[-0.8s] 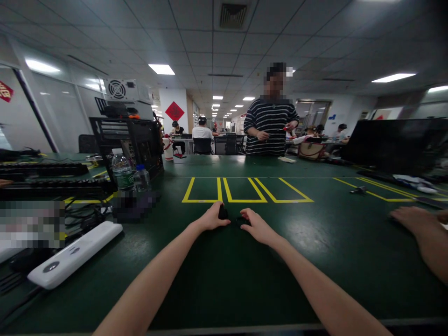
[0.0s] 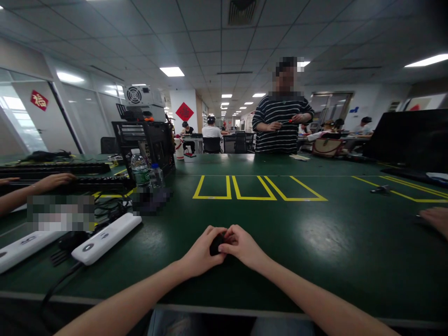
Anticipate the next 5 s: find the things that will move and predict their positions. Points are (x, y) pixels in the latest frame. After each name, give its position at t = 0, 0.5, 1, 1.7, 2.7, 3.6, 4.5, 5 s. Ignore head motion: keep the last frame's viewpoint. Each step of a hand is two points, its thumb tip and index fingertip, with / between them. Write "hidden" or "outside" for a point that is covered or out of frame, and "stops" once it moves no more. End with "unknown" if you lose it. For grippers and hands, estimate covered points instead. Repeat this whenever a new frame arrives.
black computer mouse: (216, 245) (148, 256) (105, 271) (228, 217) stops
left hand: (224, 255)/(229, 235) (155, 260)/(160, 247) (113, 275)/(120, 258) (232, 225)/(233, 213) (234, 236)/(234, 210) (235, 232)/(235, 211) stops
right hand: (219, 249)/(224, 241) (237, 226)/(235, 229) (232, 232)/(231, 236) (229, 214)/(228, 211) (229, 221)/(229, 217) (233, 219)/(231, 216) (233, 219)/(232, 215) (234, 215)/(232, 215)

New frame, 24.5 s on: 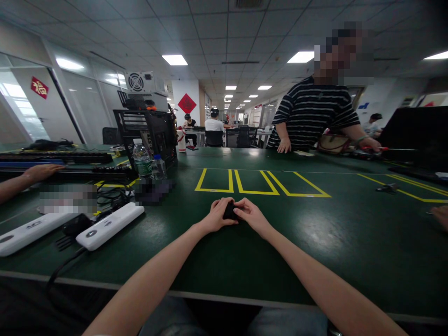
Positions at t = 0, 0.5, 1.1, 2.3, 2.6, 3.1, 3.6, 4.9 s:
right hand: (237, 210)/(236, 207) (237, 212)/(236, 207) (238, 210)/(237, 207) (237, 214)/(236, 206) (236, 211)/(236, 205) (238, 215)/(237, 208) (237, 217)/(234, 207) (242, 219)/(240, 207)

